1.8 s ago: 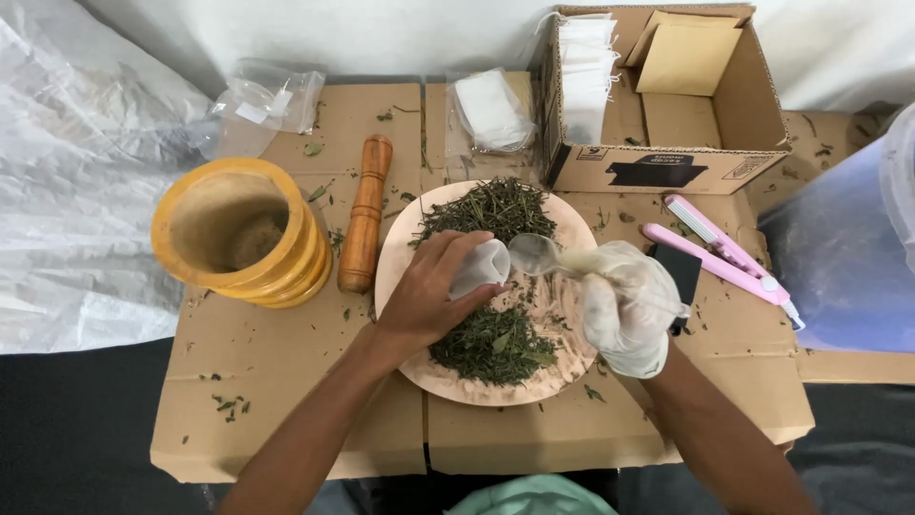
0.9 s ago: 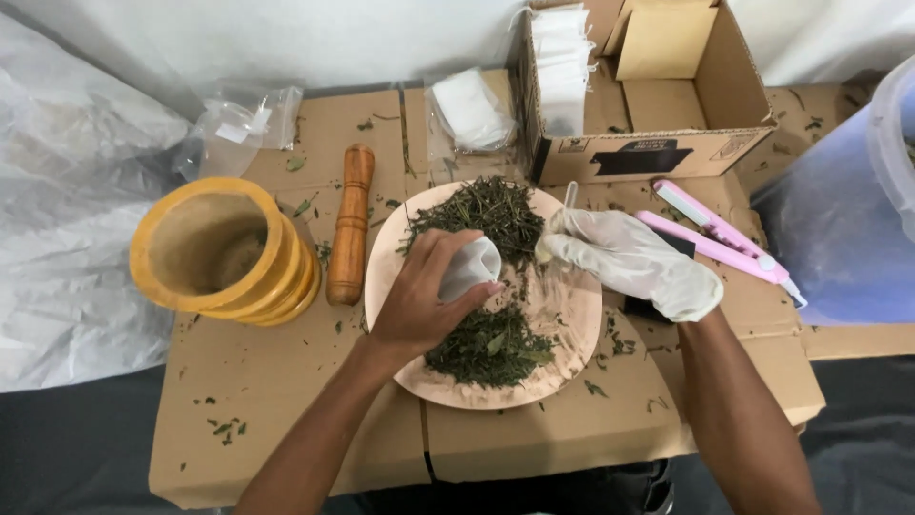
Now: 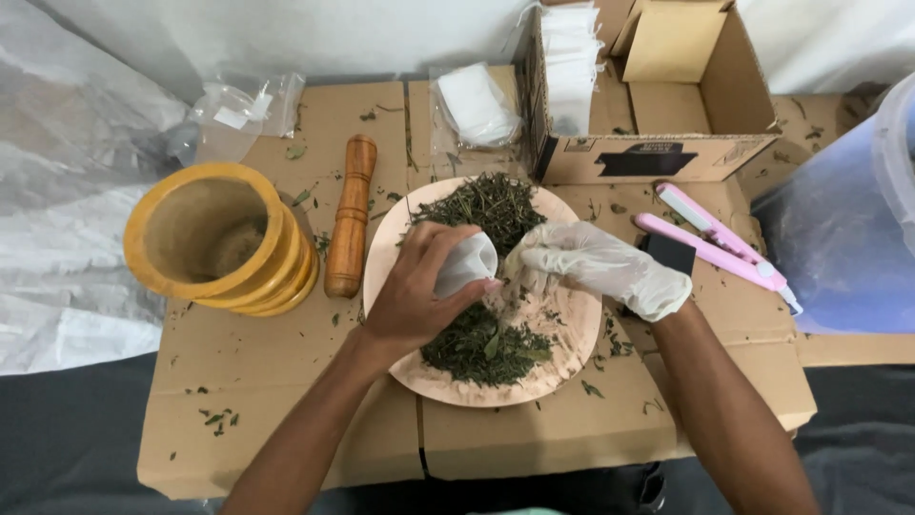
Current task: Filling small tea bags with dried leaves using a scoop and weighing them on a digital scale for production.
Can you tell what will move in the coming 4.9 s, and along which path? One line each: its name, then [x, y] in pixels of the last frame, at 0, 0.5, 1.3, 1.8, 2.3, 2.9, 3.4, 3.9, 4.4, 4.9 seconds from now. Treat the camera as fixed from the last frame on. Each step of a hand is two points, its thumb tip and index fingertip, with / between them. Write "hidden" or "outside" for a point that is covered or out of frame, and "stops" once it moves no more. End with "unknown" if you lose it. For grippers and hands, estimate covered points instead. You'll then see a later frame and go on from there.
clear plastic spoon: [526, 265] [547, 229] [558, 217] [534, 248] [537, 263] [566, 245] [582, 224] [575, 220] [568, 229] [584, 220]
left hand: [490, 286]/[476, 232] [480, 278]/[466, 223] [491, 297]/[482, 237] [497, 301]/[494, 249] [497, 297]/[491, 246] [498, 296]/[493, 248] [492, 289]/[487, 242] stops
right hand: [515, 264]/[509, 263] [531, 220]/[522, 233] [541, 199]/[529, 201] [527, 252]/[509, 252] [543, 263]/[537, 260] [573, 236]/[547, 241] [577, 208]/[561, 238] [572, 190]/[551, 203] [565, 216]/[549, 231] [585, 201]/[562, 220]

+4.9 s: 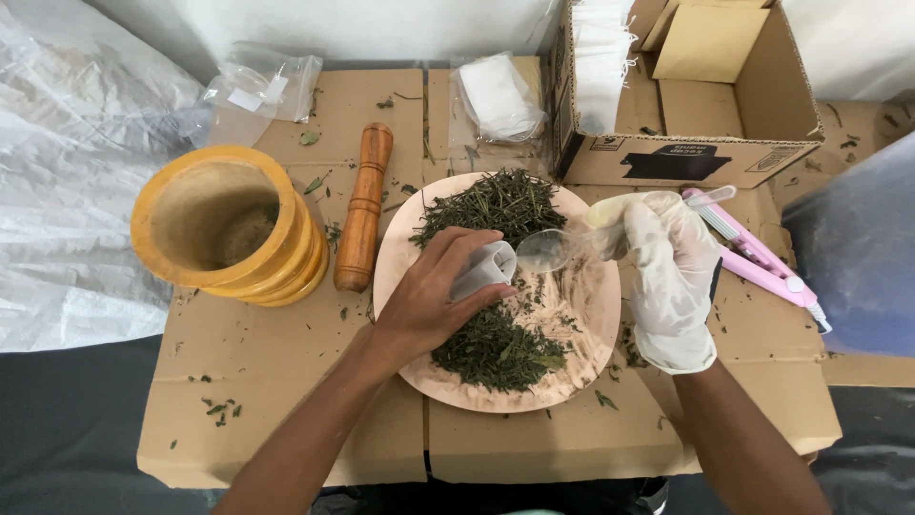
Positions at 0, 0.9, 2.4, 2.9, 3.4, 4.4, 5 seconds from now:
small white tea bag: [486, 267] [469, 253] [464, 250] [477, 264] [485, 274] [483, 262] [473, 251]
clear plastic spoon: [615, 226] [561, 236] [579, 235] [575, 225] [545, 254] [558, 272] [569, 238]
left hand: [509, 294]/[501, 238] [494, 271]/[482, 223] [490, 270]/[474, 216] [502, 292]/[492, 231] [507, 300]/[502, 245] [496, 283]/[491, 224] [487, 272]/[481, 217]
right hand: [618, 205]/[591, 224] [553, 226]/[541, 235] [586, 211]/[577, 218] [577, 208]/[558, 217] [530, 252]/[518, 265] [559, 269]/[536, 257] [567, 227]/[553, 242]

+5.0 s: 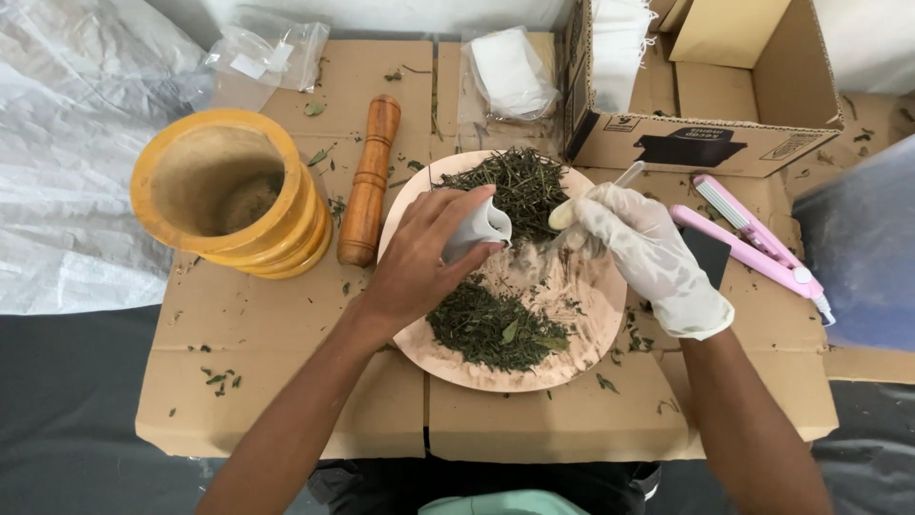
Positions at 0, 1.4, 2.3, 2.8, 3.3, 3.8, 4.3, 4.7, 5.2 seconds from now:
small white tea bag: [480, 227] [487, 234] [487, 234] [488, 239] [494, 245] [498, 245] [492, 233] [491, 237] [488, 228]
clear plastic spoon: [579, 217] [548, 253] [599, 218] [594, 197] [579, 214] [558, 239] [611, 219] [601, 214] [573, 223]
left hand: [494, 249]/[491, 193] [498, 254]/[493, 196] [499, 258]/[495, 205] [506, 263]/[503, 208] [511, 266]/[507, 214] [512, 266]/[513, 214] [508, 255]/[504, 200] [510, 259]/[506, 206] [500, 249]/[493, 198]
right hand: [578, 206]/[562, 221] [539, 246]/[534, 253] [610, 188]/[581, 208] [609, 163]/[577, 177] [571, 203]/[556, 213] [550, 231]/[534, 222] [634, 202]/[598, 209] [623, 187]/[588, 200] [560, 214]/[557, 227]

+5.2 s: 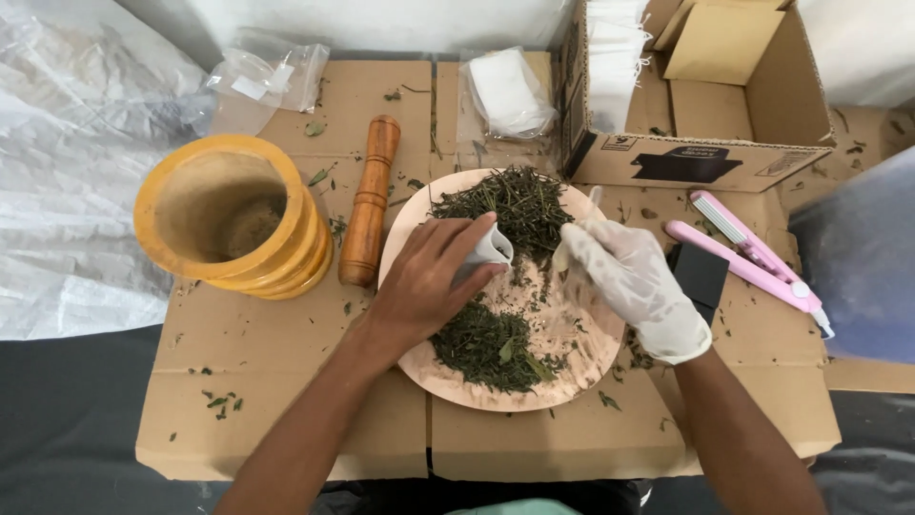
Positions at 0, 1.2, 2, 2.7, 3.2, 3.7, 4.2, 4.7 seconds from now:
clear plastic spoon: [572, 243] [550, 277] [588, 245] [562, 248] [598, 234] [546, 271] [555, 260] [546, 271]
right hand: [559, 235]/[556, 247] [523, 259]/[525, 278] [586, 211]/[563, 244] [565, 241]/[545, 242] [587, 216]/[568, 242] [532, 250]/[521, 271] [544, 239]/[527, 259] [548, 237]/[530, 262]

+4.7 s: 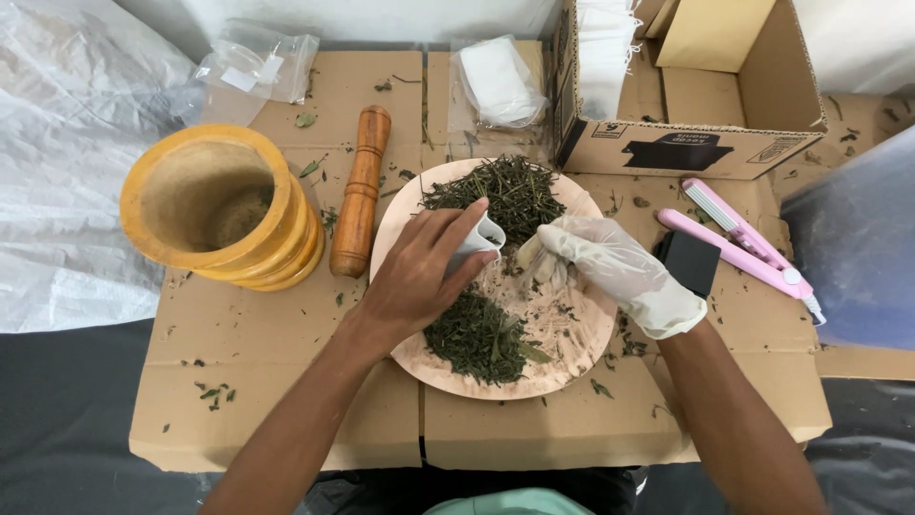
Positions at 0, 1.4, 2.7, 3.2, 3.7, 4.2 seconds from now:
small white tea bag: [480, 237] [489, 285] [483, 256] [477, 250] [471, 255] [468, 249]
clear plastic spoon: [538, 257] [610, 200] [595, 203] [557, 237] [535, 259] [536, 255]
left hand: [493, 258]/[488, 204] [504, 302]/[522, 266] [497, 280]/[495, 226] [495, 267]/[486, 219] [496, 265]/[491, 217] [481, 260]/[478, 197]
right hand: [539, 224]/[522, 249] [631, 165]/[606, 177] [621, 172]/[583, 183] [569, 222]/[541, 230] [524, 273]/[518, 253] [523, 256]/[518, 238]

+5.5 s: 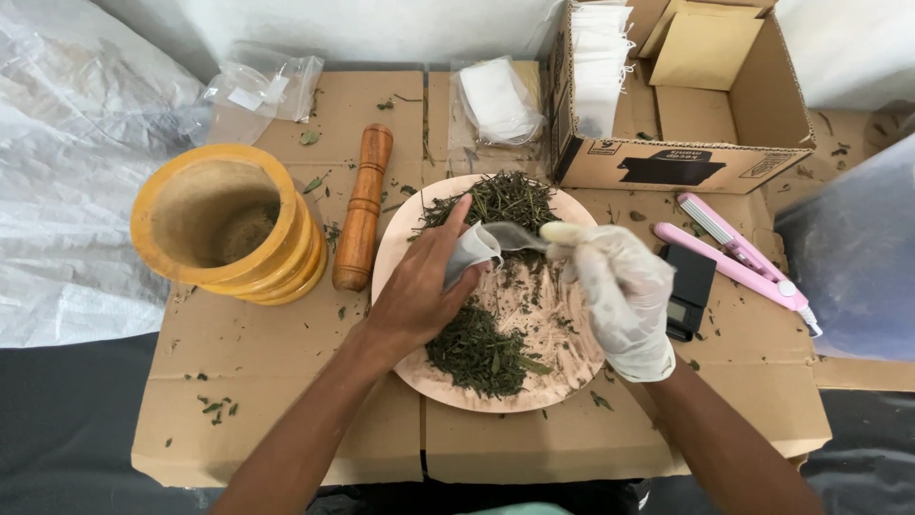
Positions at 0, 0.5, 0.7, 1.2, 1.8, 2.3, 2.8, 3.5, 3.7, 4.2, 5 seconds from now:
small white tea bag: [473, 250] [468, 248] [471, 248] [474, 252] [475, 249] [491, 269] [488, 269] [477, 258] [478, 258] [484, 264] [489, 274]
clear plastic spoon: [558, 248] [576, 250] [548, 283] [537, 277] [560, 260] [601, 221] [596, 212] [587, 218] [580, 224] [574, 235] [550, 257]
left hand: [485, 267]/[465, 200] [479, 262]/[466, 224] [485, 264]/[471, 227] [487, 269]/[477, 235] [487, 268]/[479, 226] [505, 296]/[501, 241] [504, 291]/[491, 232] [494, 277]/[480, 216] [496, 277]/[481, 224] [500, 287]/[489, 238] [505, 294]/[503, 246]
right hand: [576, 247]/[551, 241] [552, 238]/[551, 259] [529, 275]/[538, 302] [525, 277]/[525, 295] [553, 234]/[542, 264] [620, 184]/[582, 204] [616, 187]/[582, 192] [597, 195]/[570, 197] [590, 211]/[566, 213] [570, 223]/[557, 232] [541, 248]/[529, 242]

